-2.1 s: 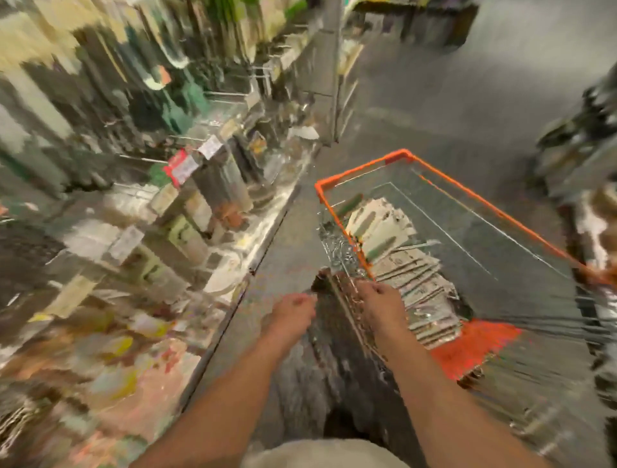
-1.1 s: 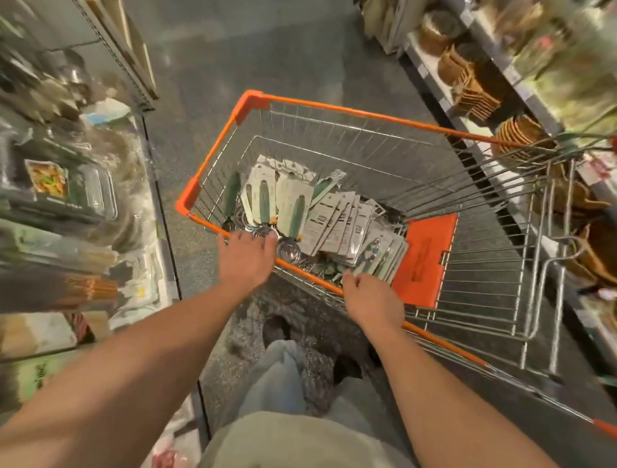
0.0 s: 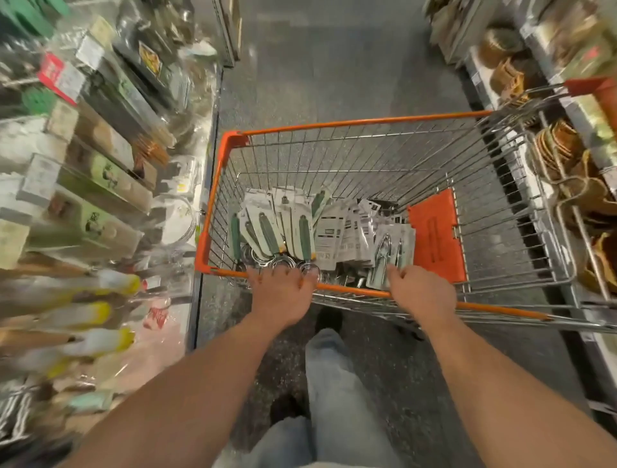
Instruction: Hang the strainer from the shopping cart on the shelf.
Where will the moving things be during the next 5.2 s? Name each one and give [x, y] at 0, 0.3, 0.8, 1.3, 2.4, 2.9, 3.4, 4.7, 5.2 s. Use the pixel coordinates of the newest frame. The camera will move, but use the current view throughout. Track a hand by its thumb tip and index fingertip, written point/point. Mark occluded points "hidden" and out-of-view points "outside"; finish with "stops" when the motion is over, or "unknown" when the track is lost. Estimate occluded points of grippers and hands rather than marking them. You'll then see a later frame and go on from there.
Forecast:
orange-rimmed shopping cart: [386, 212] [387, 260] [397, 325] [384, 356] [308, 304] stops
green-handled carded strainer: [306, 241] [306, 241] [306, 241] [306, 241] [285, 332] [289, 327] [299, 326] [256, 311] [142, 372]
green-handled carded strainer: [270, 236] [270, 236] [270, 236] [270, 236] [254, 331] [261, 331] [260, 333] [235, 317] [114, 397]
green-handled carded strainer: hidden hidden hidden hidden hidden hidden hidden [223, 326] [81, 433]
green-handled carded strainer: hidden hidden hidden hidden hidden hidden hidden [211, 333] [62, 454]
left hand: [313, 269]/[297, 278] [317, 335]/[299, 339] [313, 388]/[300, 389] [283, 393]/[275, 413] [250, 327]/[233, 328] [241, 327]/[235, 329] [240, 330]/[238, 337] [232, 305]/[224, 302] [65, 402]/[74, 388]
right hand: [388, 260]/[401, 286] [397, 316]/[409, 337] [400, 367]/[411, 390] [342, 384]/[361, 420] [281, 338]/[295, 331] [281, 324]/[296, 323] [294, 322]/[293, 319] [240, 313]/[237, 307] [104, 381]/[104, 372]

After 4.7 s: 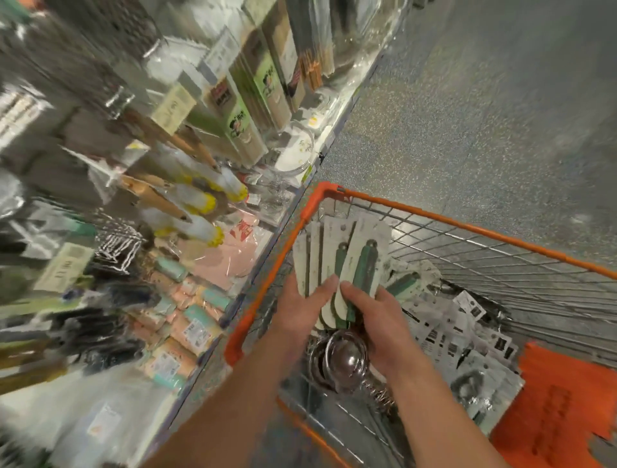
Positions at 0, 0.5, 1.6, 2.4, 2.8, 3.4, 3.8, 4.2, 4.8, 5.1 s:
green-handled carded strainer: [360, 297] [248, 314] outside outside outside outside hidden hidden hidden hidden
green-handled carded strainer: [335, 290] [208, 320] outside outside outside outside outside outside outside outside
green-handled carded strainer: [316, 290] outside hidden hidden hidden hidden hidden hidden hidden hidden
green-handled carded strainer: [303, 290] [136, 356] outside outside outside outside outside outside outside outside
left hand: [338, 275]/[326, 265] [181, 298]/[188, 282] outside outside outside outside outside outside outside outside
right hand: [341, 288]/[339, 279] [219, 299]/[220, 288] outside outside outside outside outside unknown

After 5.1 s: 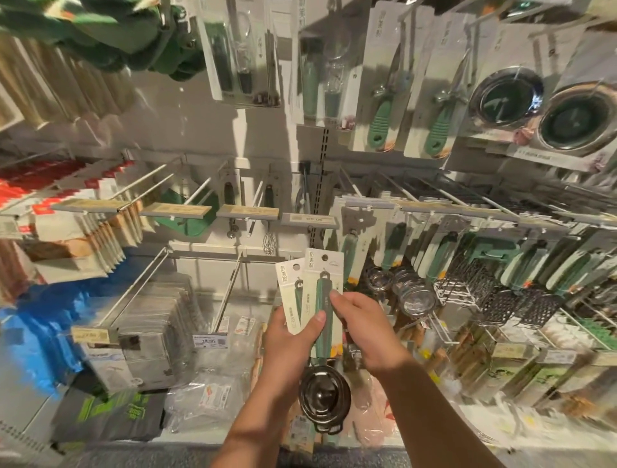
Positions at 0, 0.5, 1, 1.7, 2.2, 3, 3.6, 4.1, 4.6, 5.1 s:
green-handled carded strainer: [323, 333] [352, 322] [359, 288] [348, 253] [348, 253] hidden hidden hidden hidden hidden
green-handled carded strainer: [302, 333] [310, 335] [307, 330] [317, 331] [336, 326] [356, 282] [359, 251] hidden hidden hidden
left hand: [322, 317]/[311, 302] [311, 307]/[309, 298] [306, 303]/[304, 290] [317, 305]/[319, 299] [321, 308]/[322, 302] [313, 311]/[316, 302] [350, 334]/[351, 326] outside outside outside
right hand: [331, 296]/[323, 307] [358, 279]/[356, 284] [368, 245]/[372, 249] [337, 303]/[330, 306] [338, 328]/[336, 319] [359, 270]/[360, 270] [400, 327]/[398, 336] outside outside outside

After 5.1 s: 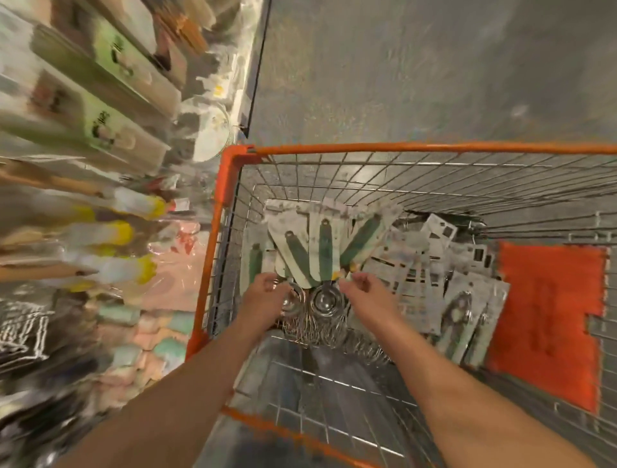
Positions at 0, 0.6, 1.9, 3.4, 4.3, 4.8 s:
green-handled carded strainer: [326, 259] [317, 263] [281, 299] [352, 308] [358, 308] [317, 282]
green-handled carded strainer: [255, 265] [255, 265] hidden [265, 275] [272, 278] [258, 309]
left hand: [286, 283]/[278, 276] [289, 256]/[276, 261] [289, 287]/[268, 286] [266, 264]/[262, 267] [283, 270]/[273, 271] [249, 280]/[260, 262]
right hand: [340, 278]/[350, 273] [316, 259]/[329, 262] [333, 273]/[330, 270] [336, 292]/[339, 284] [338, 294]/[340, 286] [283, 280]/[287, 270]

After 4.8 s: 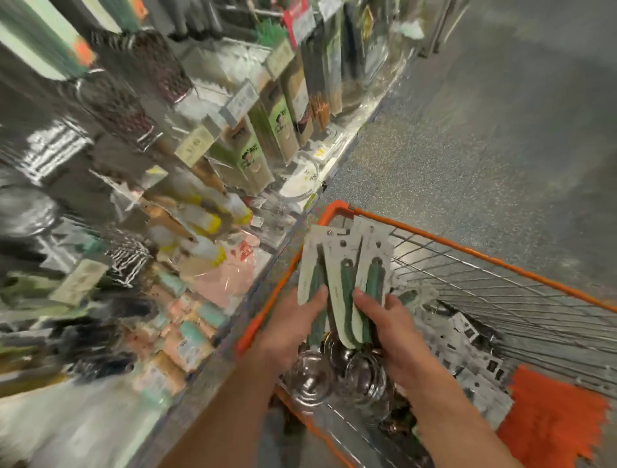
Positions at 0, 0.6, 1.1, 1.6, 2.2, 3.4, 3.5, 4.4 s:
green-handled carded strainer: [371, 304] outside hidden hidden hidden hidden outside hidden
green-handled carded strainer: [315, 311] [14, 457] outside outside hidden outside outside outside
left hand: [326, 285]/[334, 278] [71, 355]/[123, 336] outside outside outside outside outside outside
right hand: [352, 292]/[352, 289] [119, 367]/[136, 358] outside outside outside outside outside outside

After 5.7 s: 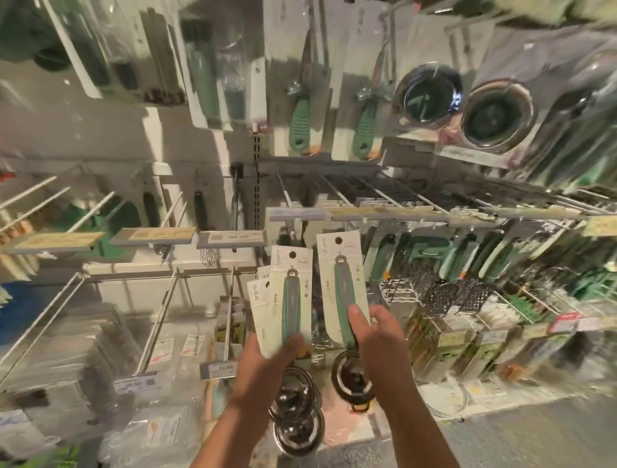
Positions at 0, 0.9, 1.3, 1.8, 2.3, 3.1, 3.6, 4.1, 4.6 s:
green-handled carded strainer: [348, 314] [334, 272] [325, 241] [325, 241] hidden hidden hidden hidden hidden
green-handled carded strainer: [291, 328] [282, 319] [282, 324] [308, 330] [353, 311] [330, 250] [330, 250] hidden hidden
green-handled carded strainer: [278, 359] [268, 351] [269, 358] [277, 351] [300, 350] [282, 347] [301, 352] [345, 322] [353, 307]
green-handled carded strainer: hidden hidden hidden hidden [296, 324] [267, 328] [285, 324] stops
left hand: [311, 337]/[302, 321] [293, 327]/[278, 314] [289, 326]/[279, 315] [280, 327]/[280, 316] [310, 318]/[312, 321] [287, 318]/[291, 310] [289, 325]/[297, 308] [288, 321]/[291, 304] [282, 319]/[287, 304]
right hand: [352, 305]/[352, 314] [335, 251]/[339, 267] [300, 306]/[297, 314] [308, 324]/[308, 327] [356, 303]/[361, 300] [295, 321]/[293, 324] [304, 334]/[301, 332] [352, 306]/[343, 302] [358, 281]/[359, 276]

